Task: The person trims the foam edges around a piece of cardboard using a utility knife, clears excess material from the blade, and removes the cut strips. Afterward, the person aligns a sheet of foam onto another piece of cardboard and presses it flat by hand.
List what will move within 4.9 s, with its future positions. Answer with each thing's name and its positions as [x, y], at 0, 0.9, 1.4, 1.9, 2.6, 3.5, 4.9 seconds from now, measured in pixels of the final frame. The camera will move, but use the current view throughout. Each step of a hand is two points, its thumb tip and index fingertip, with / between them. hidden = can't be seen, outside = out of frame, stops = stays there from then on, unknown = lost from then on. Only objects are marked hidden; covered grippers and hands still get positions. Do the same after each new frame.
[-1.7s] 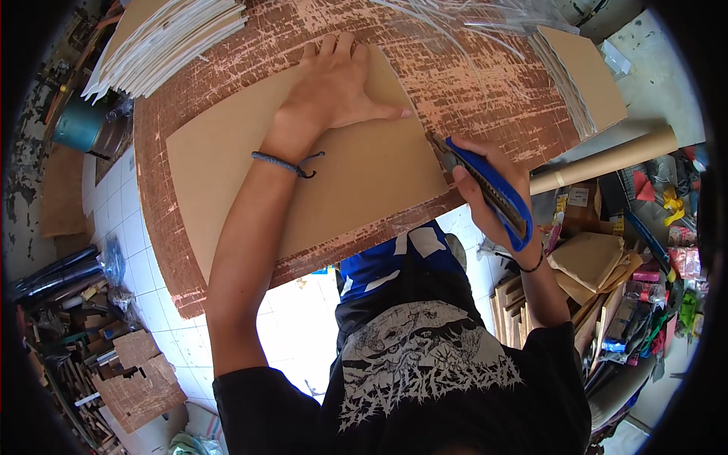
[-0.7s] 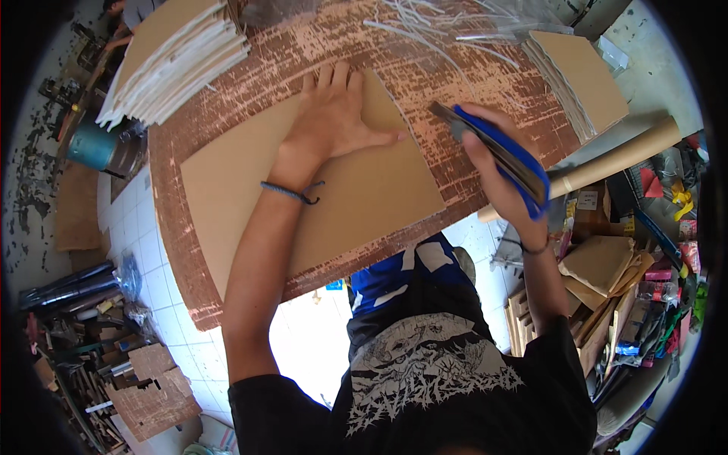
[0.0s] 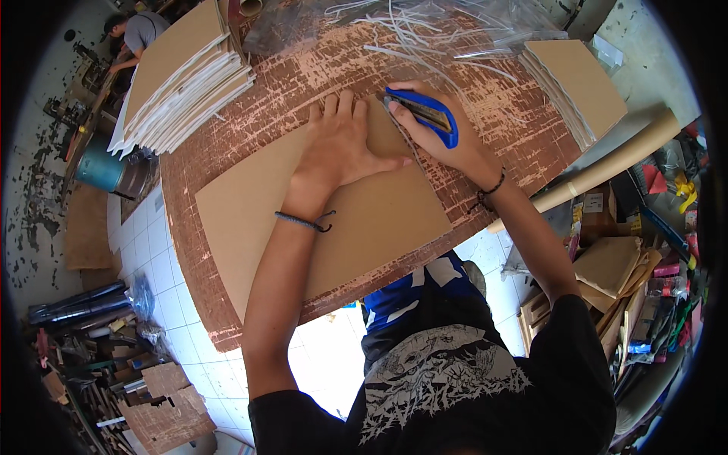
blue utility knife: [422, 113] [508, 261] [494, 226] [496, 231] [499, 246] [479, 271] [490, 264]
left hand: [399, 161]/[359, 103] [399, 159]/[359, 98] [398, 160]/[360, 100] [397, 160]/[360, 101] [413, 208]/[388, 128] [411, 214]/[386, 131] unknown
right hand: [397, 109]/[393, 92] [477, 245]/[478, 220] [464, 209]/[462, 185] [465, 214]/[463, 190] [472, 228]/[475, 199] [458, 258]/[460, 229] [465, 254]/[470, 223]

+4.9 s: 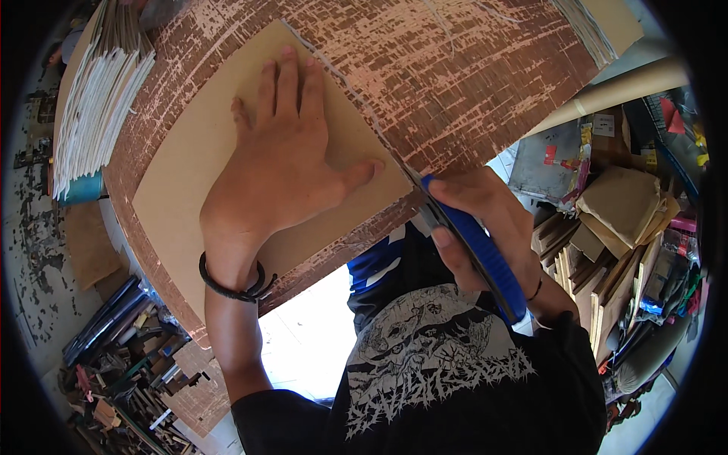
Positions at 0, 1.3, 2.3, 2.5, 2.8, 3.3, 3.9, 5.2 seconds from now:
blue utility knife: [473, 246] [464, 232] [485, 230] [519, 246] [480, 204] [538, 192] [565, 197] [558, 185]
foam-backed cardboard sheet: [271, 176] [271, 176] [271, 176] [271, 176] [271, 176] [271, 176] [271, 176] [246, 172]
thin white foam strip: [347, 91] [347, 91] [347, 91] [347, 91] [347, 91] [347, 91] [343, 83] [363, 77]
right hand: [437, 226]/[437, 185] [428, 215]/[422, 171] [441, 221]/[442, 183] [468, 241]/[465, 202] [440, 200]/[438, 157] [534, 195]/[521, 151] [585, 183]/[571, 152] [573, 180]/[572, 152]

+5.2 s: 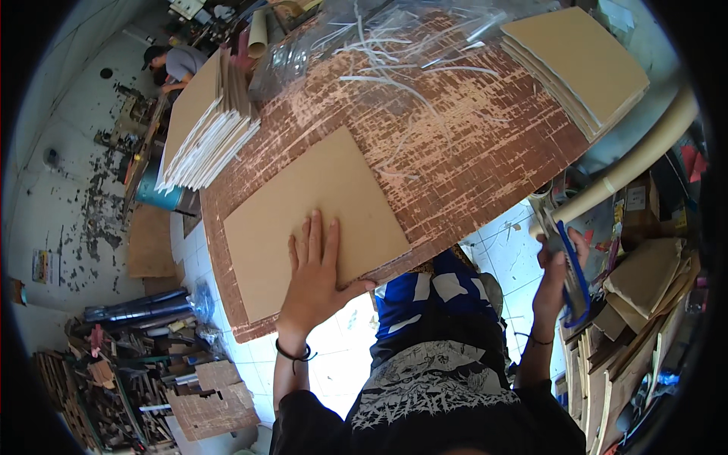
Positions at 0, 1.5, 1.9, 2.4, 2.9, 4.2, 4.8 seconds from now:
blue utility knife: [566, 264] hidden hidden hidden [412, 154] stops
foam-backed cardboard sheet: [316, 224] [223, 106] [341, 123] [432, 161] hidden hidden hidden
left hand: [371, 286]/[334, 218] [115, 133]/[144, 108] [238, 94]/[266, 82] [314, 141]/[339, 128] [431, 306]/[436, 302] [290, 317]/[292, 306] [236, 105]/[221, 96]
right hand: [558, 251]/[564, 228] [436, 119]/[431, 82] [502, 193]/[486, 151] [547, 250]/[549, 214] unknown

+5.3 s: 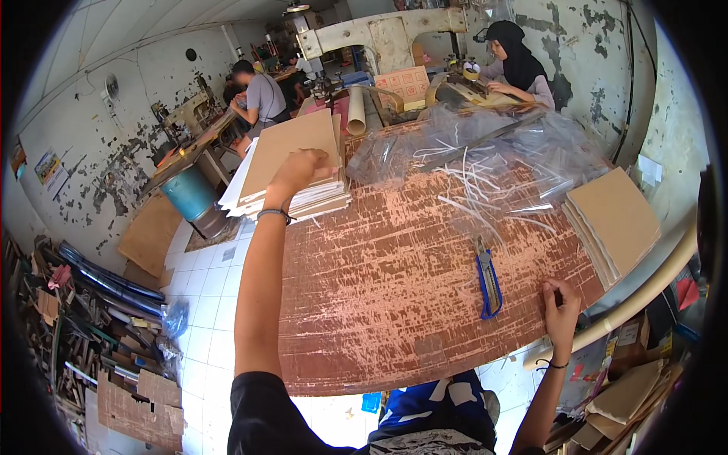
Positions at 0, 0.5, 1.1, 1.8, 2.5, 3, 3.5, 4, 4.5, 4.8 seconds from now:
brown cardboard sheet: [290, 150] [287, 148] [269, 125] [454, 264] [428, 295] [415, 298] [415, 298] [410, 318] [411, 317] [397, 282]
white foam sheet: hidden hidden [264, 131] [335, 263] hidden hidden hidden hidden hidden hidden
left hand: [334, 172]/[322, 158] [315, 161]/[319, 151] [254, 142]/[262, 126] [411, 362]/[425, 351] [351, 300]/[340, 270] [348, 323]/[346, 281] [340, 303]/[359, 293] [332, 300]/[355, 292] [334, 284]/[356, 272] [322, 257]/[345, 242]
right hand: [548, 284]/[548, 280] [547, 285]/[546, 282] [544, 284]/[542, 284] [529, 331]/[506, 299] [498, 307]/[495, 285] [498, 308]/[495, 284] [499, 303]/[509, 270] unknown

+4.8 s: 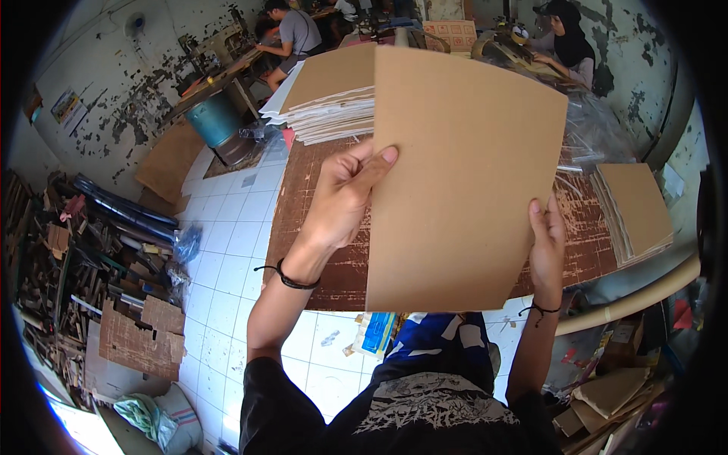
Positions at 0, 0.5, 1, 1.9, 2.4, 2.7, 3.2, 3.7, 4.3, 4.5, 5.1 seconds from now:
brown cardboard sheet: [461, 182] [475, 236] hidden hidden hidden hidden [443, 272] stops
white foam sheet: hidden [409, 157] [391, 223] [392, 228] [396, 225] [396, 225] [396, 222] [395, 221] [373, 212] [379, 210] [396, 222]
left hand: [391, 147]/[410, 141] [416, 221]/[439, 205] [395, 287]/[396, 261] [388, 292]/[391, 278] [408, 291]/[419, 271] [412, 287]/[427, 271] [409, 265]/[412, 259] [408, 260]/[413, 251] [370, 236]/[375, 240] [370, 236]/[376, 237] [444, 287]/[452, 257]
right hand: [535, 199]/[530, 179] [565, 211]/[568, 193] [472, 278]/[473, 252] [462, 293]/[463, 278] [463, 290]/[468, 267] [466, 296]/[469, 272] [472, 263]/[472, 256] [474, 242]/[475, 244] [469, 275]/[470, 266] [471, 274]/[472, 266] [493, 258]/[487, 248]

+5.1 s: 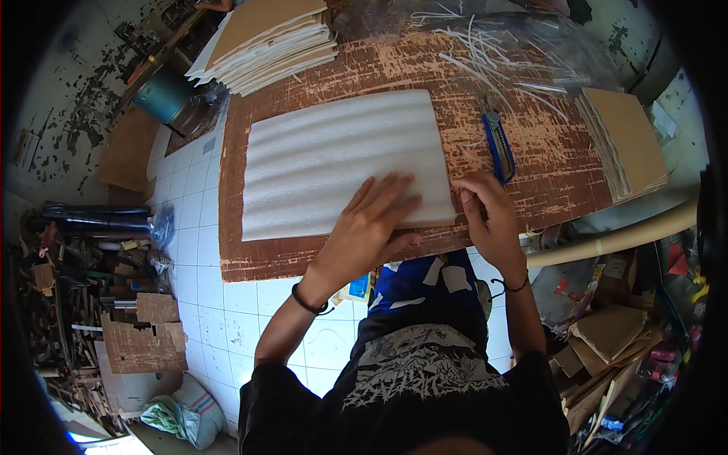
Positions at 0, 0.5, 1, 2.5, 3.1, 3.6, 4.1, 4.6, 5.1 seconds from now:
white foam sheet: [347, 163] [340, 167] [340, 168] [340, 168] [346, 160] [350, 161] [343, 165] [343, 164] [333, 171]
left hand: [415, 233]/[420, 197] [393, 246]/[409, 215] [375, 255]/[379, 216] [334, 256]/[324, 213] [375, 197]/[375, 191] [385, 209]/[375, 182] [405, 237]/[412, 206] [406, 229]/[409, 198] [388, 222]/[399, 193]
right hand: [469, 193]/[461, 182] [445, 228]/[436, 208] [437, 246]/[430, 212] [479, 217]/[485, 181] [472, 220]/[474, 194] [471, 220]/[474, 196] [478, 211]/[480, 185] [471, 187]/[473, 159] [469, 183]/[469, 157]

